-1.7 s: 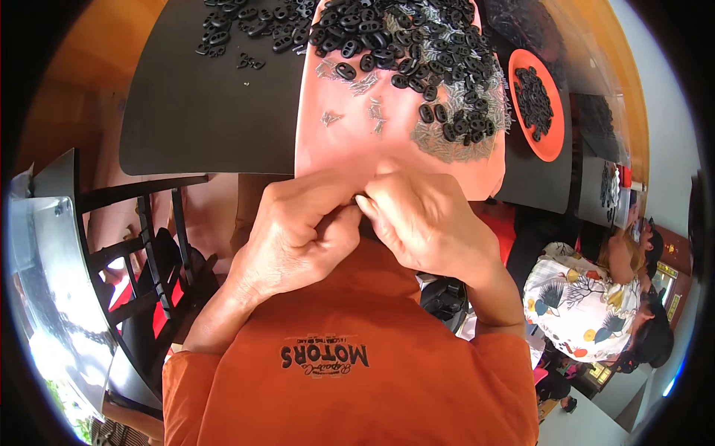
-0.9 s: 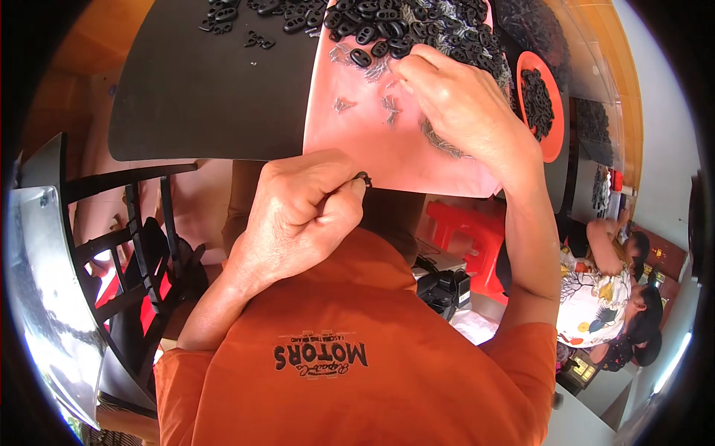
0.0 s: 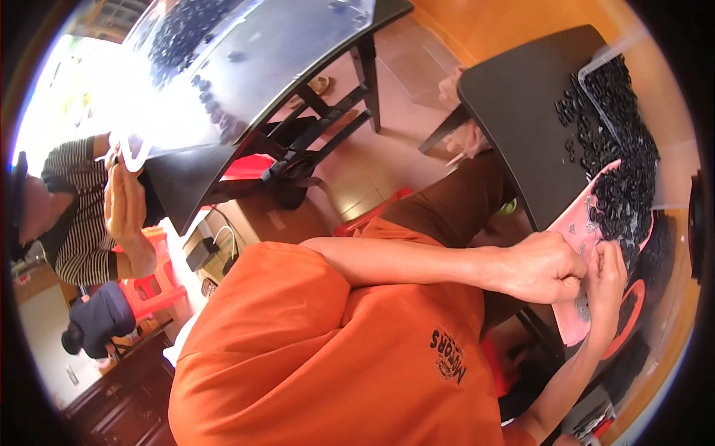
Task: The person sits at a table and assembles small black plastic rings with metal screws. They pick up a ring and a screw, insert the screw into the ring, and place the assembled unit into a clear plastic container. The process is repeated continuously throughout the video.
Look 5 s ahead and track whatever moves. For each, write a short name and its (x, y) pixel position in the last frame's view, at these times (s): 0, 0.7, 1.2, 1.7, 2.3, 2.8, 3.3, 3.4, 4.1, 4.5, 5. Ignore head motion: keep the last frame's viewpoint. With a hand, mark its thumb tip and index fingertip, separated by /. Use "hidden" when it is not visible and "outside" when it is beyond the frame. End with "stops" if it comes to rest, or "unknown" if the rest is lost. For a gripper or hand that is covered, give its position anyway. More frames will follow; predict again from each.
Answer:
small black two-hole plastic insert: hidden hidden hidden hidden hidden hidden hidden hidden (580, 262) (577, 253) (575, 239)
left hand: (563, 278)/(558, 282) (588, 271)/(582, 274) (584, 270)/(575, 270) (589, 262)/(581, 280) (588, 267)/(575, 286) (586, 268)/(577, 286) (582, 266)/(576, 277) (581, 271)/(574, 279) (579, 263)/(572, 276) (575, 252)/(566, 267) (572, 238)/(568, 251)
right hand: (596, 252)/(599, 252) (595, 277)/(600, 276) (592, 278)/(597, 278) (596, 283)/(602, 270) (599, 281)/(602, 282) (598, 281)/(600, 287) (604, 273)/(599, 278) (606, 273)/(599, 280) (601, 266)/(594, 265) (593, 254)/(585, 254) (592, 245)/(586, 247)

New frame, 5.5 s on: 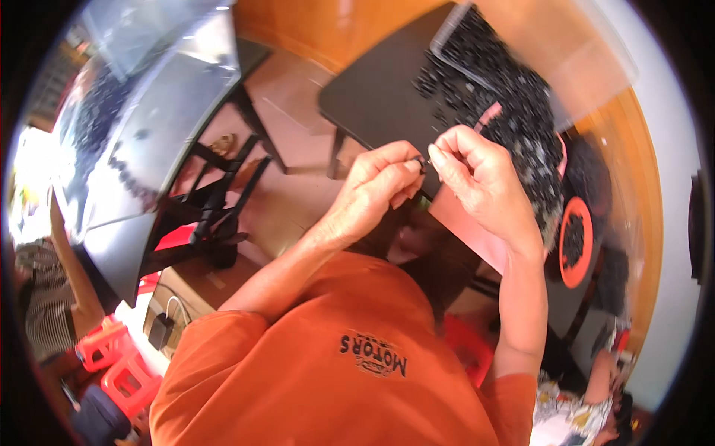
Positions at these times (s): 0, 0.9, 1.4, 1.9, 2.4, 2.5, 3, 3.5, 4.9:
small black two-hole plastic insert: (421, 163) (145, 154) (140, 157) (150, 150) (140, 151) (137, 153) (132, 156) (129, 156) (119, 166)
small metal spring: (395, 166) (118, 148) (116, 154) (117, 152) (119, 150) (116, 153) (108, 160) (103, 163) hidden
left hand: (409, 165)/(416, 179) (134, 166)/(152, 160) (131, 172)/(146, 158) (138, 167)/(153, 152) (130, 167)/(147, 159) (129, 173)/(143, 163) (125, 174)/(139, 169) (123, 173)/(136, 172) (116, 173)/(127, 168)
right hand: (434, 154)/(445, 163) (116, 138)/(135, 140) (110, 143)/(132, 142) (124, 138)/(148, 138) (113, 141)/(131, 143) (110, 145)/(128, 146) (99, 156)/(119, 155) (92, 153)/(116, 159) (110, 150)/(125, 151)

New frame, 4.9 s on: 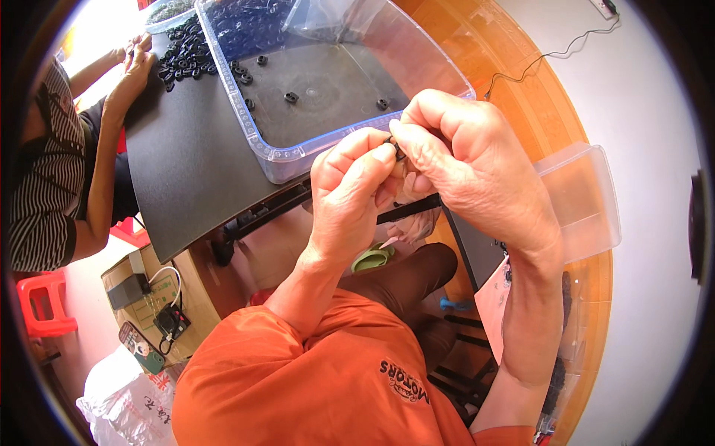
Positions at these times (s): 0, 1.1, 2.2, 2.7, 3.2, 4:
small black two-hole plastic insert: (395, 147) (398, 148) (394, 143) (394, 138) (377, 124) (431, 137)
small metal spring: hidden (401, 136) hidden (400, 127) (378, 107) (433, 127)
left hand: (383, 147)/(402, 158) (378, 150)/(395, 168) (386, 142)/(402, 157) (375, 147)/(389, 160) (353, 126)/(375, 146) (416, 153)/(434, 170)
right hand: (401, 127)/(420, 148) (410, 131)/(411, 142) (404, 129)/(417, 144) (423, 131)/(415, 137) (437, 164)/(428, 148) (428, 215)/(471, 153)

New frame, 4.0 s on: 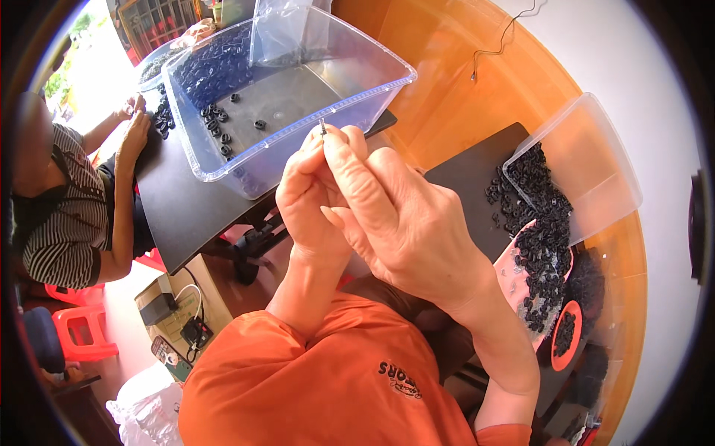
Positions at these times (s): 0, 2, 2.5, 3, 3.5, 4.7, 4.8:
small black two-hole plastic insert: (323, 132) hidden hidden hidden (514, 293) stops
small metal spring: (322, 123) hidden hidden hidden (518, 295) stops
black oval plastic ring shell: hidden hidden hidden hidden (524, 280) (531, 296) (531, 296)

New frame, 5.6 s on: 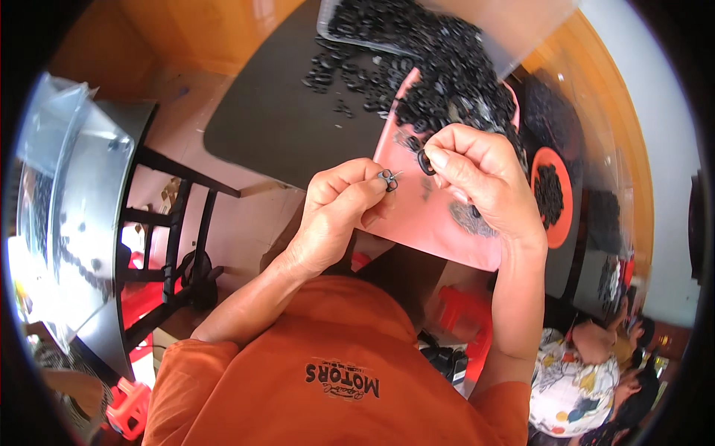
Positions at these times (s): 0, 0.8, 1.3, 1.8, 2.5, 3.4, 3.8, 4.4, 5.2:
small black two-hole plastic insert: (388, 181) (102, 210) (85, 225) (74, 243) (75, 254) (67, 277) (62, 288) (62, 289) (58, 283)
small metal spring: (398, 175) (99, 198) (82, 217) (70, 237) (70, 248) hidden hidden hidden hidden
black oval plastic ring shell: (426, 162) (82, 197) (61, 226) (60, 236) (55, 261) (53, 295) (50, 307) (49, 310) (46, 303)
left hand: (375, 181)/(382, 198) (103, 223)/(113, 220) (85, 229)/(96, 239) (75, 250)/(84, 250) (79, 267)/(85, 257) (69, 288)/(79, 280) (65, 298)/(73, 288) (66, 299)/(68, 287) (63, 293)/(63, 281)
right hand: (433, 154)/(429, 167) (67, 190)/(90, 187) (48, 221)/(63, 215) (48, 230)/(60, 227) (45, 259)/(55, 252) (39, 293)/(53, 288) (38, 304)/(49, 302) (38, 308)/(47, 303) (35, 300)/(46, 300)

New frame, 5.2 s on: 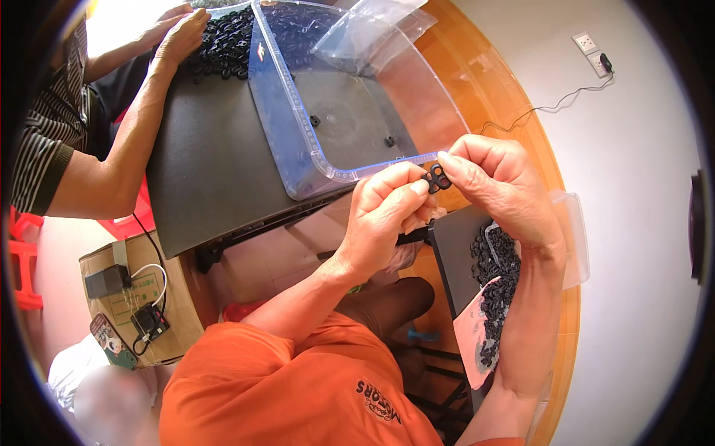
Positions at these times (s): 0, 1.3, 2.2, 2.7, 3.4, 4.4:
small black two-hole plastic insert: (431, 182) (429, 181) (431, 171) (434, 166) (454, 197) (493, 331)
black oval plastic ring shell: (441, 175) (440, 176) (441, 167) (441, 162) (460, 194) (498, 329)
left hand: (419, 185)/(434, 190) (418, 186)/(433, 191) (416, 179)/(431, 182) (419, 176)/(435, 183) (442, 199)/(457, 204) (493, 322)/(488, 334)
right hand: (445, 155)/(451, 182) (439, 191)/(447, 166) (445, 184)/(447, 152) (457, 164)/(447, 161) (473, 195)/(465, 191) (488, 338)/(503, 324)

